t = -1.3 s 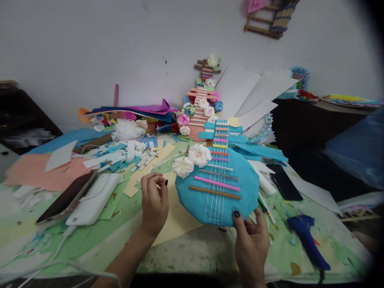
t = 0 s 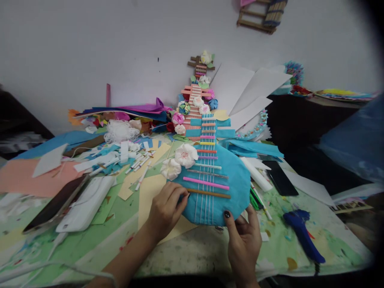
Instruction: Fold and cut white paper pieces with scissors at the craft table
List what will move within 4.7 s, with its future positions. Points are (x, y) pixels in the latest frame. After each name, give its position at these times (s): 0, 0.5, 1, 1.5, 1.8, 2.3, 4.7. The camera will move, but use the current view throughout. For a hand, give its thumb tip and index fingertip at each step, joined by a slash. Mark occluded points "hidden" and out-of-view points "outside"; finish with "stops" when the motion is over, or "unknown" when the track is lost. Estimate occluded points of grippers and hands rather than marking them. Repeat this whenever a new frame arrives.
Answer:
blue paper guitar with white flowers: (209, 178) (209, 177) (209, 178) (217, 164) (219, 160) (219, 161) (196, 129)
left hand: (184, 196)/(188, 197) (184, 197)/(186, 195) (183, 197)/(187, 195) (183, 211)/(188, 211) (196, 209)/(197, 214) (201, 212)/(203, 217) (209, 211)/(208, 206)
right hand: (228, 212)/(243, 196) (228, 213)/(243, 197) (228, 213)/(243, 197) (234, 200)/(249, 189) (233, 197)/(249, 187) (233, 199)/(248, 189) (210, 138)/(216, 132)

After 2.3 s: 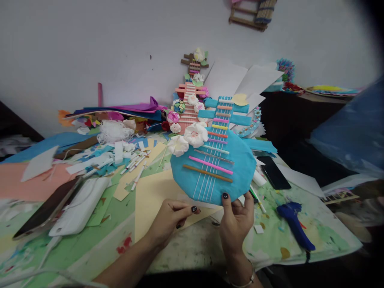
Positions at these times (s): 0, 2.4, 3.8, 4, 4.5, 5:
blue paper guitar with white flowers: (214, 158) (191, 128) stops
small white paper scrap: hidden hidden (196, 176) (201, 172) (211, 171) (195, 182)
left hand: (197, 209)/(199, 213) (206, 207)/(205, 203) (155, 170)/(152, 168) (156, 169)/(155, 168) (127, 166)/(130, 164) (185, 193)/(188, 174)
right hand: (228, 194)/(242, 184) (206, 136)/(211, 130) (201, 181)/(200, 185) (204, 178)/(204, 182) (213, 174)/(205, 170) (198, 187)/(190, 177)

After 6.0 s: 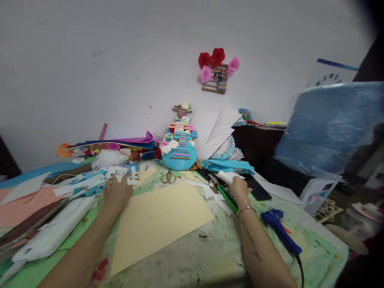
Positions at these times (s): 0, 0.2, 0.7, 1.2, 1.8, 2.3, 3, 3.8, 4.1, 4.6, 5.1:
white tissue roll: (231, 178) (232, 169) (177, 195) (190, 189) (190, 190) (182, 193) (192, 192) (195, 196) (191, 188) (203, 182) (187, 196)
white tissue sheet: hidden hidden hidden hidden hidden hidden (172, 196) (171, 206) (170, 207) (168, 206) (144, 203)
left hand: (130, 184)/(127, 175) (136, 182)/(134, 174) (175, 193)/(178, 187) (163, 238)/(168, 209) (162, 211)/(163, 193) (176, 186)/(178, 189) (164, 189)/(163, 177) (181, 208)/(178, 190) (183, 208)/(178, 191) (180, 208)/(174, 192) (176, 189)/(169, 182)
right hand: (230, 184)/(230, 181) (230, 174)/(231, 172) (181, 193)/(178, 184) (189, 184)/(186, 187) (189, 184)/(188, 187) (182, 192)/(180, 188) (186, 191)/(188, 182) (188, 191)/(190, 183) (186, 194)/(190, 177) (201, 178)/(204, 167) (185, 188)/(181, 188)

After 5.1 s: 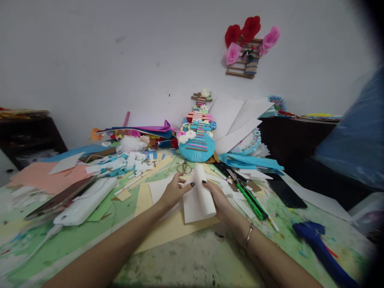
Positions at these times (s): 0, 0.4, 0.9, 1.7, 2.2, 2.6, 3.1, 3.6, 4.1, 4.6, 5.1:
white tissue roll: (205, 191) (210, 191) (207, 185) (205, 191) (206, 186) (213, 177) (218, 184) (210, 194) (213, 198) (212, 189) (249, 177)
white tissue sheet: hidden (194, 199) (182, 190) (176, 199) (174, 198) (169, 199) (165, 199) (141, 187) stops
white tissue sheet: hidden hidden hidden hidden hidden hidden (201, 187) (187, 191) (172, 200) (166, 199) (152, 192)
left hand: (192, 182)/(185, 174) (194, 188)/(185, 171) (175, 175)/(177, 167) (174, 180)/(170, 163) (192, 197)/(186, 180) (191, 197)/(184, 180) (180, 177)/(181, 173) (186, 181)/(181, 165) (163, 178)/(161, 166) (191, 201)/(188, 183) (177, 189)/(175, 177)
right hand: (203, 183)/(198, 181) (208, 180)/(195, 183) (207, 183)/(200, 179) (199, 192)/(201, 180) (206, 193)/(205, 173) (218, 187)/(226, 165) (209, 189)/(213, 174) (208, 187)/(205, 181) (206, 189)/(208, 183) (217, 187)/(222, 167) (245, 176)/(258, 160)

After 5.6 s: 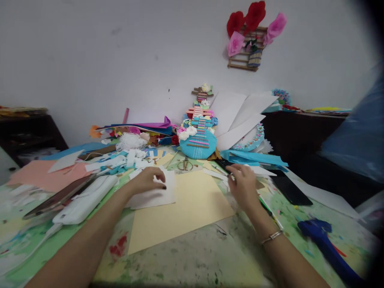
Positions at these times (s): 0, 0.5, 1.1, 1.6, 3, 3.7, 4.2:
white tissue roll: (234, 178) (240, 184) stops
white tissue sheet: (155, 191) (160, 199) (160, 199) hidden hidden hidden hidden
left hand: (166, 186)/(165, 184) (178, 195)/(173, 195) (174, 190)/(173, 193) (178, 188)/(176, 191) (180, 190)/(175, 196) stops
right hand: (230, 177)/(224, 168) (206, 195)/(196, 188) (214, 188)/(207, 182) (285, 188)/(293, 187) (283, 188)/(292, 180) unknown

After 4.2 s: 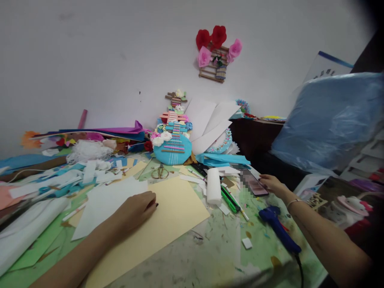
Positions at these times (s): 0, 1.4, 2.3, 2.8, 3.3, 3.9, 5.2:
white tissue sheet: hidden hidden hidden (151, 221) (153, 223) (152, 221) (163, 215)
left hand: (154, 203)/(150, 209) (155, 204)/(150, 209) (143, 212)/(149, 211) (164, 208)/(164, 208) (164, 204)/(162, 201) (162, 208)/(159, 199) (166, 217)/(167, 204)

